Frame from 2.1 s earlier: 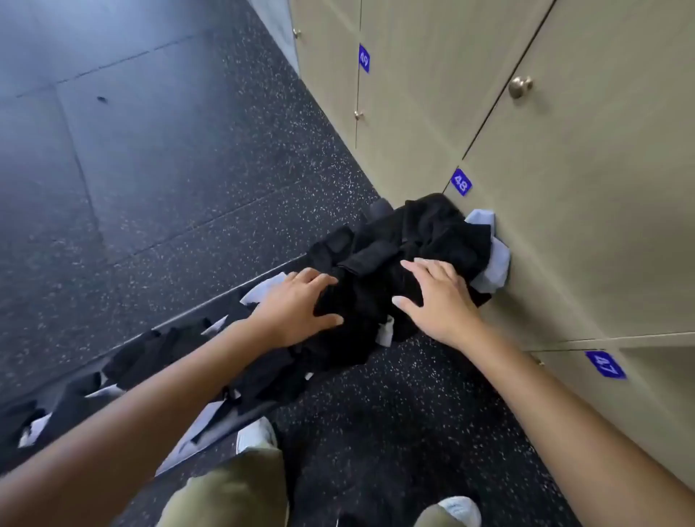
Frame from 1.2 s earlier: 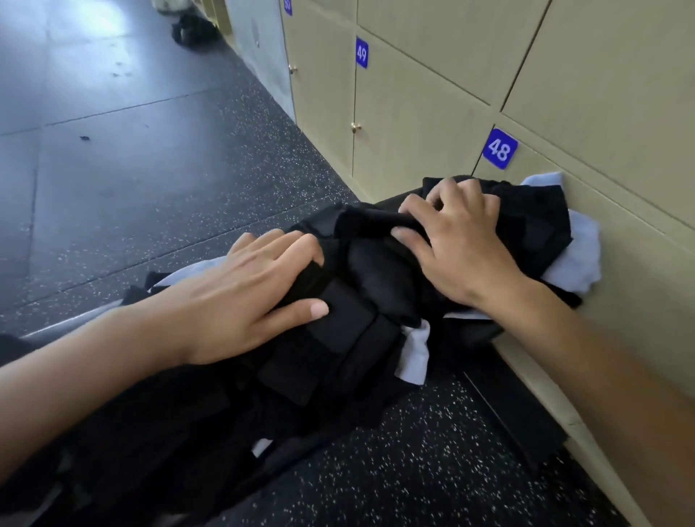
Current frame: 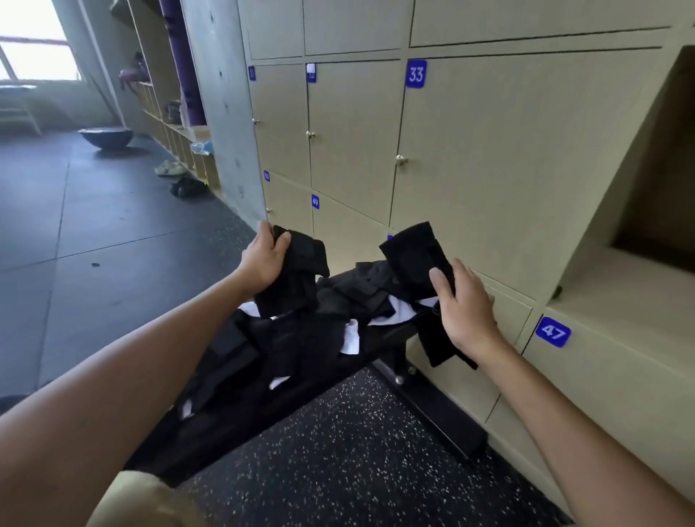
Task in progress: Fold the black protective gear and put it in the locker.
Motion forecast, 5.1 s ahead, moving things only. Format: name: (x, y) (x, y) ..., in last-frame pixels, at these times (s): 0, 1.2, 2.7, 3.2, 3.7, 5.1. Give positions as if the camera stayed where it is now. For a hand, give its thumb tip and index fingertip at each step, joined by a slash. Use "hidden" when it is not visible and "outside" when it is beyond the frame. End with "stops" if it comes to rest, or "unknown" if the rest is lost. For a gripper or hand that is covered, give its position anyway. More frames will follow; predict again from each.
black velcro wrist wrap: (416, 256) (525, 240) (609, 252) (630, 308) (614, 308) (632, 292)
black velcro wrist wrap: hidden hidden (549, 300) (514, 302) (504, 295) (505, 298)
left hand: (287, 230)/(274, 241) (466, 258)/(458, 269) (573, 339)/(570, 321) (532, 336)/(527, 318) (525, 327)/(512, 308) (527, 328)/(508, 306)
right hand: (434, 264)/(437, 267) (534, 251)/(512, 256) (618, 268)/(605, 274) (645, 305)/(664, 331) (598, 325)/(607, 316) (606, 298)/(627, 299)

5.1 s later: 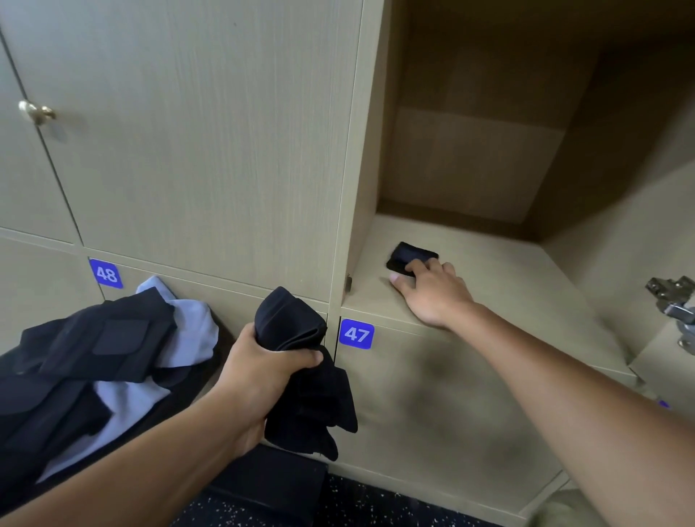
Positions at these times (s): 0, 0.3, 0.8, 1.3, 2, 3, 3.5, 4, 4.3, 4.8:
black velcro wrist wrap: (410, 258) (386, 251) stops
black velcro wrist wrap: hidden hidden hidden (322, 339) (355, 295) (450, 293) (454, 280) (435, 261) stops
black velcro wrist wrap: hidden hidden hidden hidden (344, 342) (359, 376) (366, 378) (372, 370) (367, 370) (364, 353)
black velcro wrist wrap: (289, 319) (286, 318) (284, 315) (251, 293) (282, 289) (311, 317) (324, 319) (328, 313) (321, 312) (311, 301)
black velcro wrist wrap: hidden hidden hidden (300, 390) (334, 384) (337, 422) (345, 418) (352, 411) (346, 410) (345, 395)
left hand: (328, 357)/(297, 328) (322, 353)/(294, 326) (322, 349)/(295, 323) (290, 309)/(292, 307) (316, 310)/(323, 302) (349, 357)/(324, 324) (359, 358)/(332, 326) (362, 350)/(337, 320) (355, 347)/(330, 316) (348, 328)/(327, 304)
right hand: (393, 272)/(408, 266) (371, 270)/(391, 262) (361, 272)/(376, 258) (317, 296)/(329, 311) (367, 279)/(357, 291) (450, 322)/(449, 302) (443, 303)/(445, 281) (416, 283)/(425, 266) (408, 282)/(419, 264) (392, 280)/(392, 286)

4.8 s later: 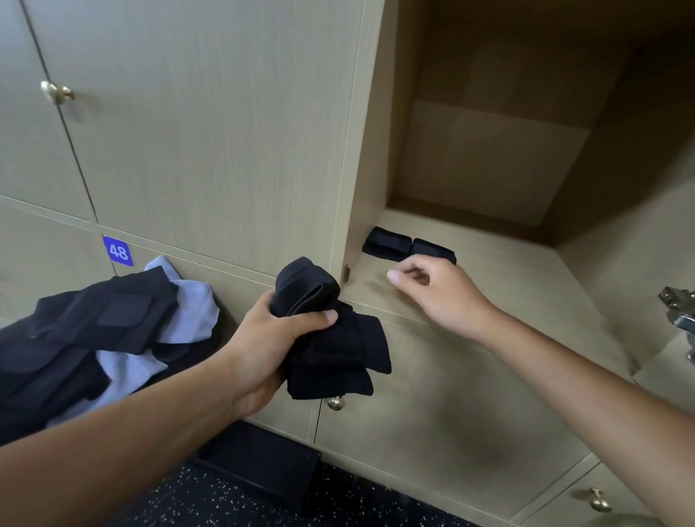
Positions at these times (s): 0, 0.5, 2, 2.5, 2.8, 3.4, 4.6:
black velcro wrist wrap: (353, 342) (373, 345) (496, 306) (496, 284) (485, 273) (470, 269) (486, 270)
black velcro wrist wrap: (304, 287) (315, 284) (323, 287) (324, 289) (327, 294) (329, 300) (349, 325)
black velcro wrist wrap: hidden hidden (355, 332) (354, 335) (356, 340) (353, 344) (366, 351)
black velcro wrist wrap: (331, 382) (348, 384) (349, 382) (347, 385) (346, 392) (340, 394) (352, 392)
left hand: (337, 316)/(321, 292) (347, 303)/(337, 290) (357, 305)/(345, 294) (357, 310)/(343, 297) (359, 318)/(342, 302) (358, 329)/(334, 301) (358, 311)/(349, 294)
right hand: (388, 272)/(389, 279) (373, 318)/(373, 315) (506, 304)/(498, 299) (472, 297)/(485, 280) (457, 286)/(472, 269) (450, 273)/(461, 254) (379, 321)/(374, 311)

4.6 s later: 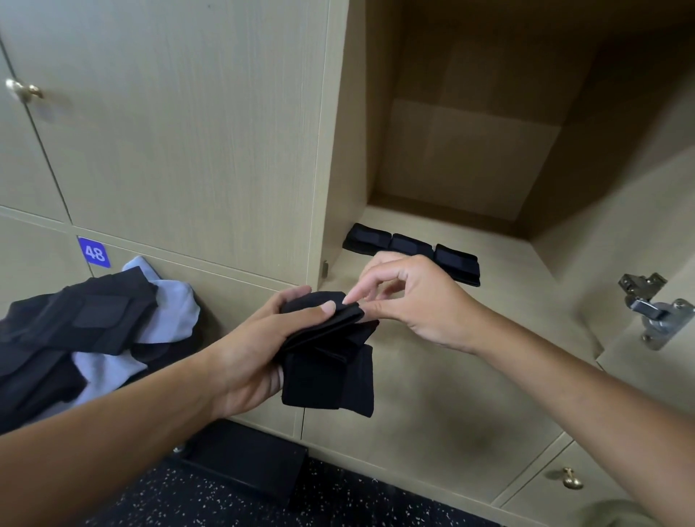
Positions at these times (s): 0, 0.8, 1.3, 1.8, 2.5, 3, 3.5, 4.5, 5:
black velcro wrist wrap: (324, 317) (370, 301) (363, 335) (403, 247) (371, 229) (367, 236) stops
black velcro wrist wrap: (342, 342) (323, 341) (318, 374) (318, 328) (311, 319) (307, 316) (304, 311) (413, 249) (423, 246)
black velcro wrist wrap: (328, 382) (325, 385) (309, 409) (302, 390) (293, 384) (291, 381) (289, 377) (346, 355) (329, 375)
left hand: (331, 304)/(326, 288) (325, 286)/(349, 314) (337, 325)/(326, 340) (323, 322)/(324, 322) (314, 318)/(316, 319) (310, 317)/(312, 318) (302, 313)/(298, 283) (356, 309)/(344, 301) (343, 328)/(337, 323)
right hand: (354, 314)/(348, 304) (375, 250)/(370, 265) (357, 313)/(352, 303) (417, 250)/(405, 234) (386, 226)/(385, 214) (382, 232)/(389, 233) (368, 261)/(368, 268) (431, 247)/(423, 237) (440, 250)/(441, 232)

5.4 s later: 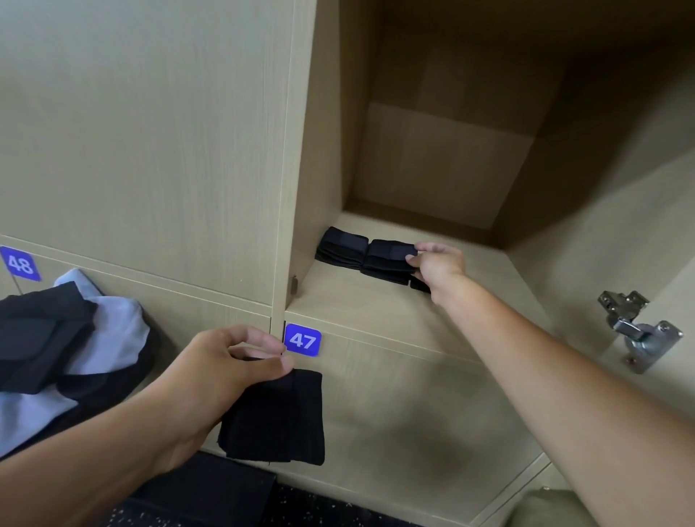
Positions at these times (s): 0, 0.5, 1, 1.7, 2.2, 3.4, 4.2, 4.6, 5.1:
black velcro wrist wrap: (275, 417) (271, 407) (279, 373) (305, 354) (338, 321) (441, 271) (439, 273) (430, 268) (435, 286)
left hand: (294, 367)/(287, 358) (288, 349)/(284, 344) (278, 305)/(277, 299) (294, 354)/(294, 337) (311, 319)/(294, 326) (321, 354)/(313, 359) (289, 351)/(281, 358) (256, 346)/(246, 353) (97, 312)/(89, 313)
right hand: (406, 261)/(411, 247) (409, 250)/(412, 247) (293, 339)/(298, 342) (320, 334)/(327, 307) (357, 320)/(347, 307) (452, 275)/(454, 261) (434, 293)/(449, 270) (414, 274)/(415, 262) (262, 323)/(262, 309)

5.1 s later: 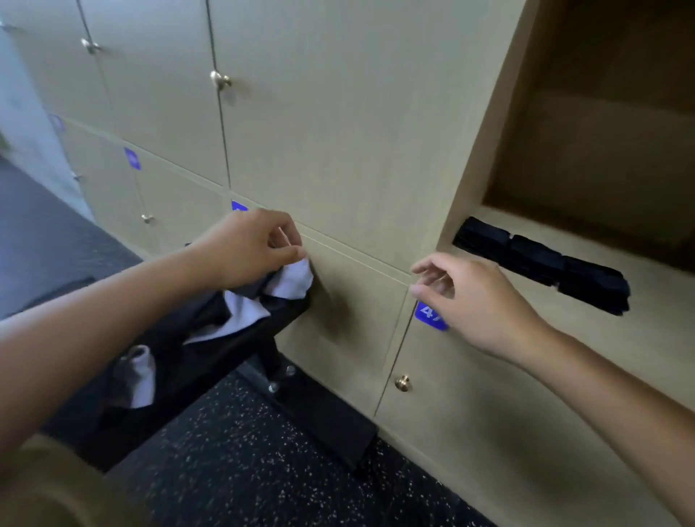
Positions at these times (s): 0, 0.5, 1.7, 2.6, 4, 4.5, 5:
black velcro wrist wrap: (253, 259) (241, 261) (248, 266) (269, 240) (366, 279) (450, 337) (458, 324)
bunch of black wrist wraps: hidden hidden (261, 235) (307, 221) (368, 239) (381, 286) (383, 321)
left hand: (302, 250)/(297, 250) (228, 272)/(219, 248) (239, 257)/(236, 242) (195, 299)/(195, 274) (334, 217)/(338, 247) (378, 257)/(385, 273) (430, 295)/(427, 298)
right hand: (412, 283)/(411, 273) (324, 279)/(327, 270) (272, 259)/(276, 253) (292, 248)/(295, 239) (387, 284)/(382, 265) (462, 305)/(462, 284) (448, 276)/(449, 264)

